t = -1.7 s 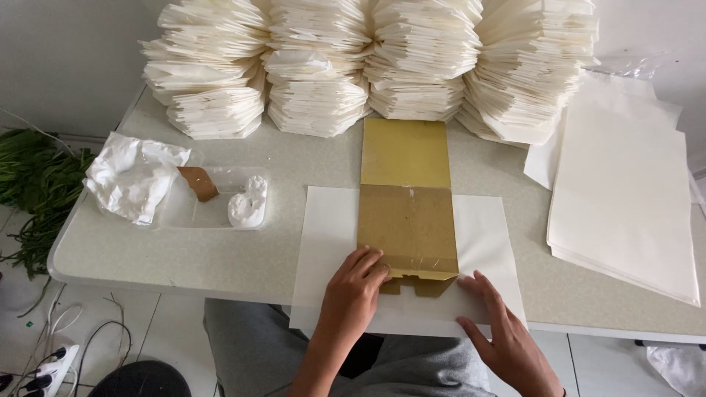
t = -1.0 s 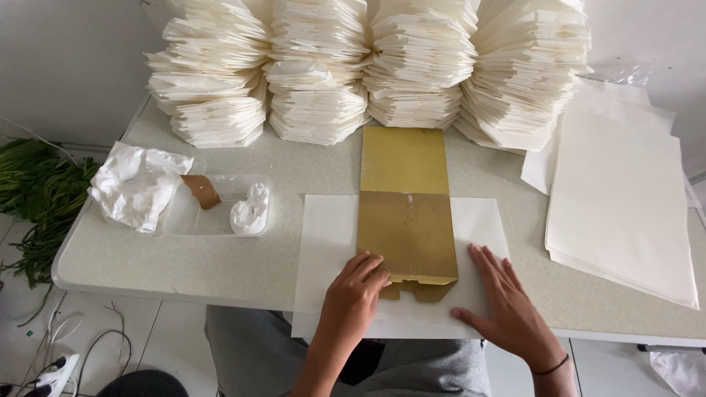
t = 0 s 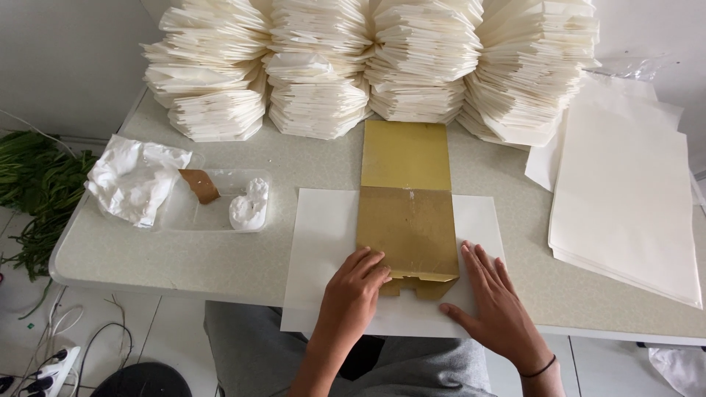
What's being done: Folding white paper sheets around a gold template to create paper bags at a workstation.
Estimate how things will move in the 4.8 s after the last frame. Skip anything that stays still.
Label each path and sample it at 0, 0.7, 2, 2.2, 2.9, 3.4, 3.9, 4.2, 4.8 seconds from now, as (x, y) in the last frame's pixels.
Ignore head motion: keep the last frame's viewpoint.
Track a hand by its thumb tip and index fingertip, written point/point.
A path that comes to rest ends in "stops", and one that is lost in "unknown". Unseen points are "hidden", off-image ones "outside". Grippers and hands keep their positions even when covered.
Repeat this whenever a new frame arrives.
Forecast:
left hand: (383, 278)/(386, 269) (387, 293)/(385, 253) (377, 271)/(372, 235) (377, 272)/(371, 237) (371, 273)/(370, 236) stops
right hand: (442, 307)/(464, 246) (456, 302)/(468, 244) (435, 276)/(448, 221) (432, 276)/(447, 221) (430, 279)/(446, 220) (426, 280)/(443, 218) (427, 280)/(444, 217) stops

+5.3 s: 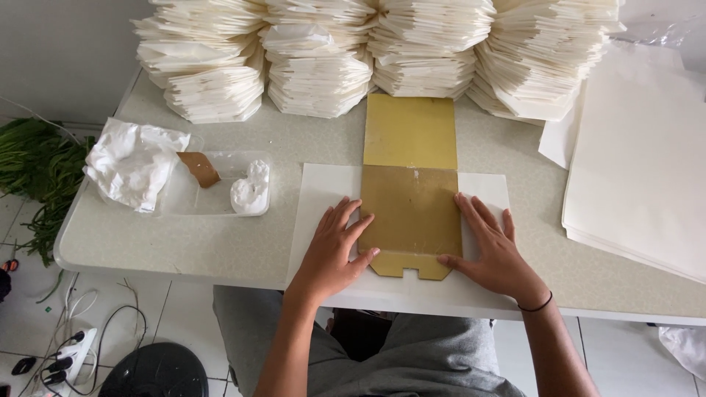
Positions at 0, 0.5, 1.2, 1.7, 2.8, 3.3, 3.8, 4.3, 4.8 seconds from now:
white paper sheet: (403, 238) (404, 238) (410, 243) (419, 243) (425, 242) (427, 244) (428, 239) stops
left hand: (376, 252)/(372, 219) (379, 251)/(374, 221) (345, 249)/(294, 224) (364, 251)/(364, 246) (398, 209)/(381, 174) (405, 207)/(389, 177) (401, 278)/(404, 231) (355, 350)/(382, 319) (367, 199)/(377, 172)
right hand: (437, 263)/(457, 195) (437, 263)/(461, 193) (442, 262)/(405, 225) (413, 264)/(408, 210) (431, 259)/(436, 194) (420, 229)/(419, 178) (415, 211)/(411, 167) (415, 211)/(410, 167) (413, 215)/(409, 172)

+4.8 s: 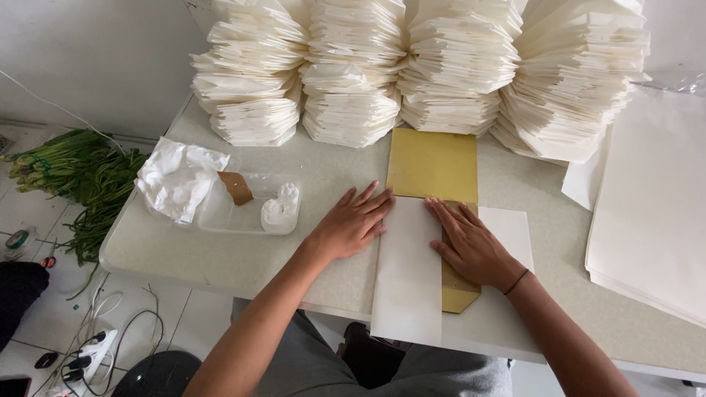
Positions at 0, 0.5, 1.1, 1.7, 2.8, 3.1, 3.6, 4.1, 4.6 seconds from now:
left hand: (386, 226)/(397, 201) (364, 256)/(391, 246) (352, 323)/(376, 310) (366, 326)/(380, 319) (389, 275)/(385, 238) (403, 247)/(400, 210) (419, 254)/(423, 213) (423, 255)/(430, 216) (423, 252)/(424, 215)
right hand: (430, 245)/(428, 203) (431, 247)/(427, 203) (431, 242)/(427, 199) (430, 242)/(427, 199) (427, 243)/(428, 198) (430, 243)/(433, 197) (435, 240)/(439, 191) (438, 242)/(444, 187) (443, 236)/(451, 185)

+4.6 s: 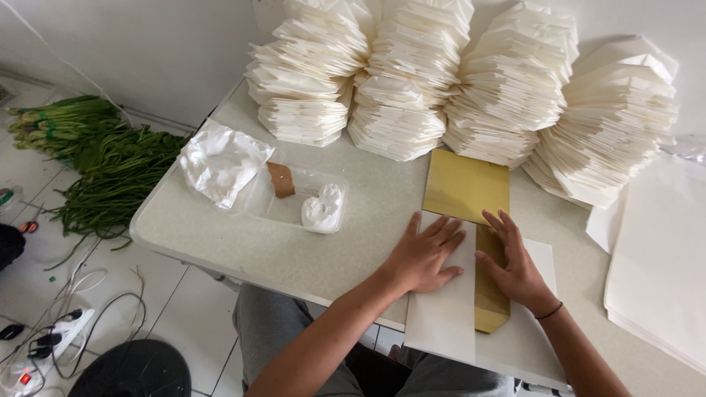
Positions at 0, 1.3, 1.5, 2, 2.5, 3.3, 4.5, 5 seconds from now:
left hand: (463, 270)/(463, 234) (450, 251)/(459, 231) (451, 252)/(461, 233) (457, 260)/(471, 237) (449, 260)/(463, 242) stops
right hand: (478, 257)/(495, 209) (465, 313)/(512, 280) (466, 313)/(508, 277) (492, 280)/(523, 236) (309, 225)/(325, 190) (303, 230)/(324, 210) (489, 242)/(475, 227) (500, 246)/(473, 237)

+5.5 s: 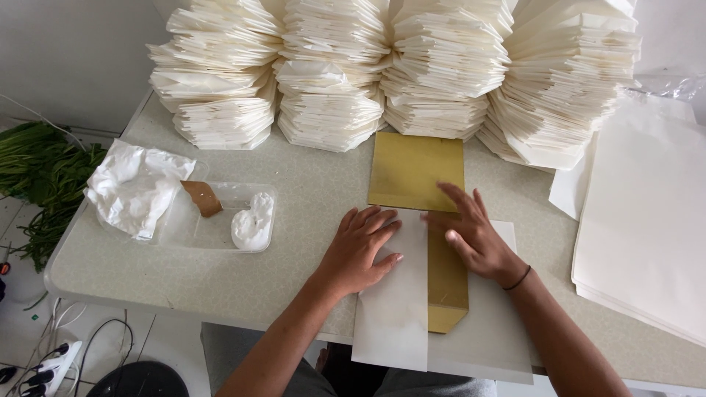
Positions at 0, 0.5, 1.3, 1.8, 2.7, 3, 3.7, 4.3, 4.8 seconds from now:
right hand: (447, 234)/(422, 226) (445, 232)/(424, 219) (444, 253)/(426, 256) (445, 253)/(431, 255) (441, 258)/(420, 243) (443, 284)/(420, 284) (437, 287)/(445, 298) (438, 280)/(423, 270) (443, 242)/(434, 225)

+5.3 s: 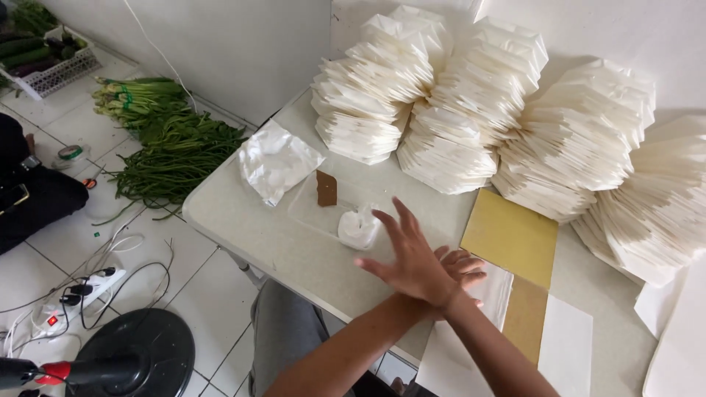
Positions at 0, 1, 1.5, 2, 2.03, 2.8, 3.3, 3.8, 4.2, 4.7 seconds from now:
right hand: (359, 266)/(372, 215) (338, 245)/(344, 219) (481, 235)/(419, 241) (514, 359)/(501, 329) (511, 360)/(498, 331) (510, 348)/(492, 325) (510, 349)/(493, 322) (516, 366)/(495, 335) outside/(488, 379) outside/(480, 392)

